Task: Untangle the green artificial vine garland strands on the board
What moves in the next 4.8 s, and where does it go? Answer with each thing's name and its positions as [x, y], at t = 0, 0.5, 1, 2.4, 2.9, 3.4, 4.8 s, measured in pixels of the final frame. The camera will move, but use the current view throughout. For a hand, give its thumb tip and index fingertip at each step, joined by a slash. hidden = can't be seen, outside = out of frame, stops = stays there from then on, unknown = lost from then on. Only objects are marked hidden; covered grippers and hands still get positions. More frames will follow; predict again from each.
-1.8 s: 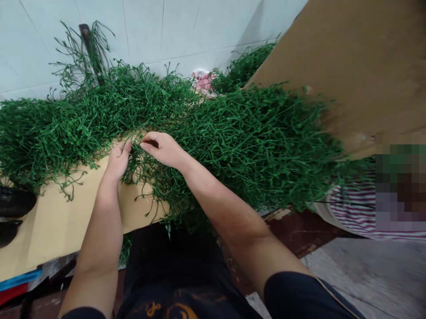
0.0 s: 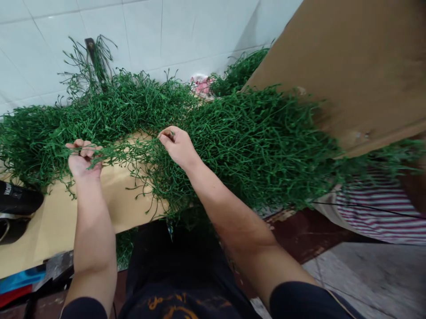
tangled green artificial vine strands: [130, 153] [152, 151] [151, 158] [133, 163] [140, 165] [142, 162] [129, 159]
left hand: [65, 137]/[77, 147] [107, 151]/[103, 141] [152, 148]/[154, 145] [115, 145]/[117, 150] [133, 153]/[135, 157] [129, 152]/[133, 157] [109, 143]/[110, 149]
right hand: [159, 136]/[161, 138] [182, 128]/[188, 127] [159, 146]/[160, 141] [198, 130]/[204, 126] [142, 169]/[145, 149] unknown

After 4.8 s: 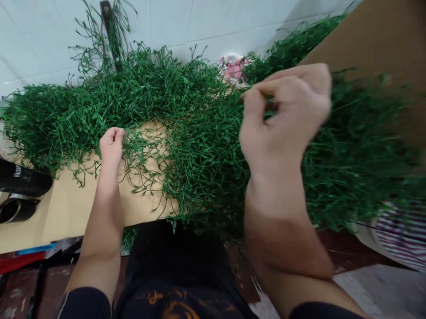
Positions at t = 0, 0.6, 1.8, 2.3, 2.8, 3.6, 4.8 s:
left hand: [118, 132]/[119, 138] [138, 132]/[138, 139] [139, 130]/[140, 139] [144, 133]/[146, 135] [134, 150]/[135, 160] [174, 189]/[179, 178] [129, 160]/[127, 172]
right hand: [250, 104]/[244, 108] [149, 144]/[151, 152] [158, 150]/[164, 163] [145, 151]/[143, 137] [140, 141]/[129, 137] [142, 111]/[147, 115] [134, 128]/[130, 126]

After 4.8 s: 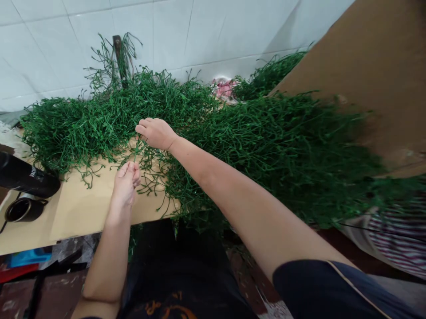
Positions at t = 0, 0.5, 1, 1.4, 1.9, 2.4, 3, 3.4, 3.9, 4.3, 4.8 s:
tangled green artificial vine strands: [142, 155] [152, 146] [154, 135] [148, 136] [136, 139] [139, 134] [135, 142] [140, 144] [129, 144] [132, 155] [134, 155]
left hand: [139, 158]/[136, 170] [161, 179]/[158, 193] [144, 143]/[138, 137] [134, 128]/[135, 134] [111, 120]/[115, 124] [110, 116]/[113, 124] [121, 142]/[123, 142] [133, 150]/[129, 165] [122, 148]/[123, 163] [125, 143]/[127, 158] [134, 164]/[133, 181]
right hand: [140, 134]/[137, 132] [162, 110]/[162, 110] [155, 100]/[158, 99] [159, 103]/[160, 106] [148, 136]/[152, 132] [176, 111]/[170, 106] [139, 107]/[142, 116] [143, 107]/[142, 116] [119, 107]/[121, 121] [126, 147]/[131, 151] [134, 137]/[130, 137]

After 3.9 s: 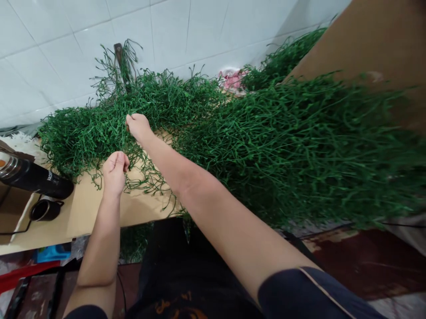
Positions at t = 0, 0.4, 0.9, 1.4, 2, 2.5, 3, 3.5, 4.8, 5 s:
tangled green artificial vine strands: [133, 146] [137, 156] [139, 157] [135, 154] [154, 139] [153, 141] [157, 145] [175, 143] [153, 153] [153, 154]
left hand: [125, 151]/[128, 165] [127, 146]/[131, 160] [138, 165]/[138, 181] [126, 175]/[129, 193] [161, 149]/[158, 145] [155, 142]/[146, 138] [159, 145]/[161, 159] [172, 165]/[171, 180] [142, 152]/[147, 160] [149, 156]/[149, 168]
right hand: [122, 112]/[126, 125] [130, 149]/[136, 153] [138, 139]/[135, 139] [148, 123]/[144, 124] [150, 110]/[152, 119] [149, 120]/[150, 130] [151, 117]/[151, 128] unknown

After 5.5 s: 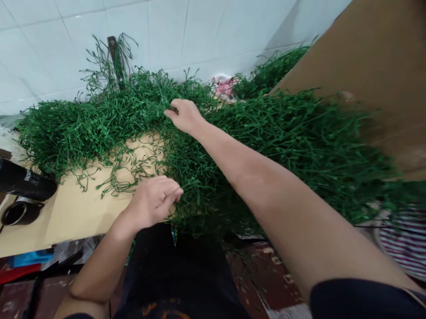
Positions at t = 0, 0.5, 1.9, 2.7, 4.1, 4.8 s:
tangled green artificial vine strands: [173, 151] [153, 143] [169, 144] [167, 137] [168, 143] [173, 139]
left hand: [182, 188]/[173, 200] [149, 142]/[144, 137] [164, 151]/[166, 160] [149, 149]/[140, 133] [162, 149]/[161, 159] [158, 150]/[157, 140]
right hand: [163, 112]/[168, 116] [147, 127]/[164, 128] [157, 96]/[167, 113] [164, 108]/[174, 117] [165, 118]/[166, 127] [173, 111]/[175, 118]

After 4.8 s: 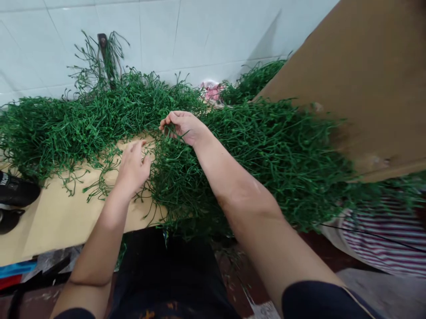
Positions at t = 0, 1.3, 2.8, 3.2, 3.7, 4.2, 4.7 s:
tangled green artificial vine strands: [165, 144] [160, 143] [168, 142] [162, 134] [159, 140] [152, 141] [149, 145]
left hand: [151, 155]/[149, 145] [146, 147]/[148, 156] [150, 163]/[148, 177] [153, 135]/[148, 129] [152, 136]/[148, 142] [145, 137]/[140, 138] [138, 136]/[134, 142]
right hand: [165, 116]/[168, 124] [168, 104]/[174, 119] [172, 101]/[181, 112] [166, 99]/[178, 117] [160, 110]/[168, 128] [147, 125]/[164, 125] [147, 136]/[162, 138]

